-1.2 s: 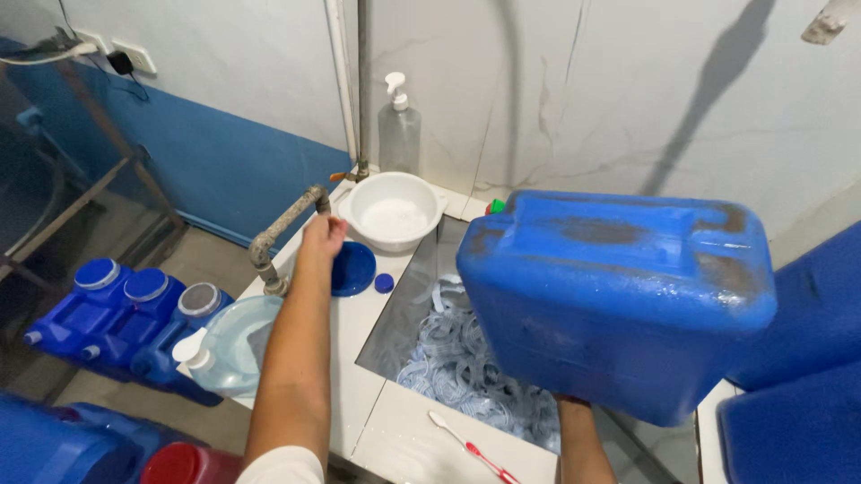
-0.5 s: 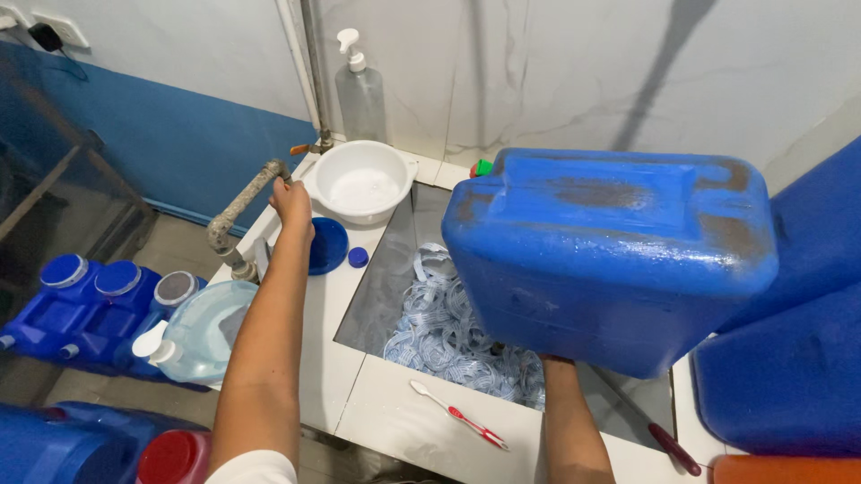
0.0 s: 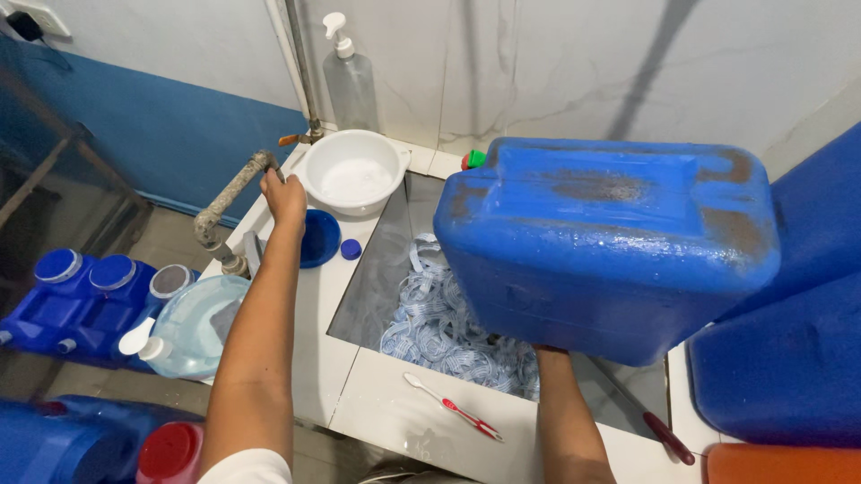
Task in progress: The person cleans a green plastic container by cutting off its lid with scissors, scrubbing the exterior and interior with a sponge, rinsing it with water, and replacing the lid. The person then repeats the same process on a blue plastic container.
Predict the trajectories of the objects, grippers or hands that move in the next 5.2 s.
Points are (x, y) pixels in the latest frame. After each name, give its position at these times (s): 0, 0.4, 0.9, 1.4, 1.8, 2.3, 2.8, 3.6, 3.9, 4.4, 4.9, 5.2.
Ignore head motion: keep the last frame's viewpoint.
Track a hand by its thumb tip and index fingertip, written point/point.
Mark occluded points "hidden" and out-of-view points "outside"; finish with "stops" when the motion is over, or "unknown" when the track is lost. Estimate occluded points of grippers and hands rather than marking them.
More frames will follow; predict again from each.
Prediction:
large blue plastic jerrycan: (603, 245) (604, 242) (608, 198) (614, 200) (570, 255) (562, 305) (594, 299) (564, 300) (545, 307) (556, 334) (556, 348) (555, 352)
small blue screw cap: (351, 249) (351, 249) (351, 249) (351, 249) (400, 234) (454, 218) (503, 202) (477, 264) (447, 281) (464, 302) (486, 332) (492, 337)
left hand: (290, 176)/(272, 168) (300, 188)/(269, 169) (322, 172)/(301, 171) (438, 226)/(431, 207) (353, 254)/(354, 249) (453, 208)/(453, 208) (499, 193)/(497, 185) (479, 252)/(454, 274) (451, 279)/(436, 270) (463, 317)/(468, 278) (488, 350)/(487, 324) (461, 324)/(468, 302)
right hand: (528, 272)/(527, 267) (525, 270)/(525, 265) (519, 249)/(520, 244) (551, 252)/(554, 248) (651, 265)/(671, 267) (586, 280)/(600, 254) (563, 302)/(566, 278) (530, 287)/(533, 268) (499, 308)/(501, 285) (514, 335)/(514, 311) (544, 365)/(543, 339) (559, 338)/(550, 336)

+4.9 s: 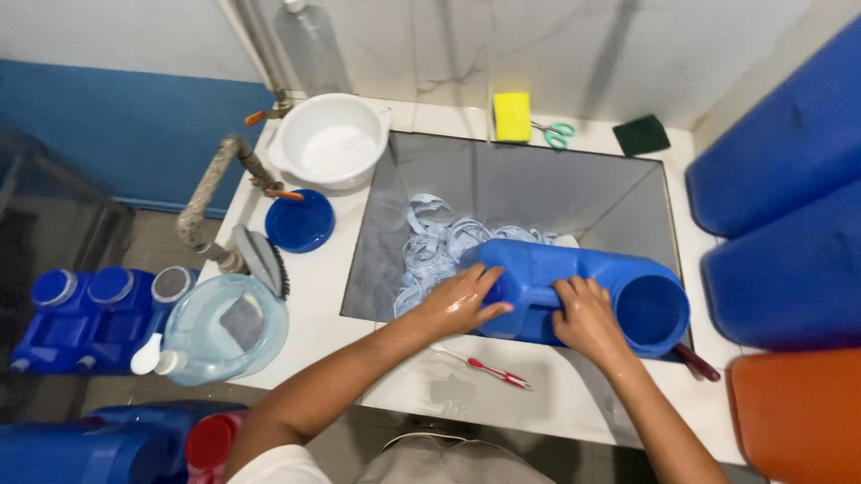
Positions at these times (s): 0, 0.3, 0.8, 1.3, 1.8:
wide round blue lid: (300, 221) (300, 221) (361, 222) (474, 174) (474, 126)
left hand: (503, 307)/(497, 281) (471, 286)/(474, 262) (387, 239)/(384, 229) (464, 141)/(469, 149) (462, 176)/(467, 156)
right hand: (561, 310)/(556, 285) (572, 280)/(561, 279) (471, 115)/(463, 121) (467, 116)/(464, 122) (491, 164)/(471, 151)

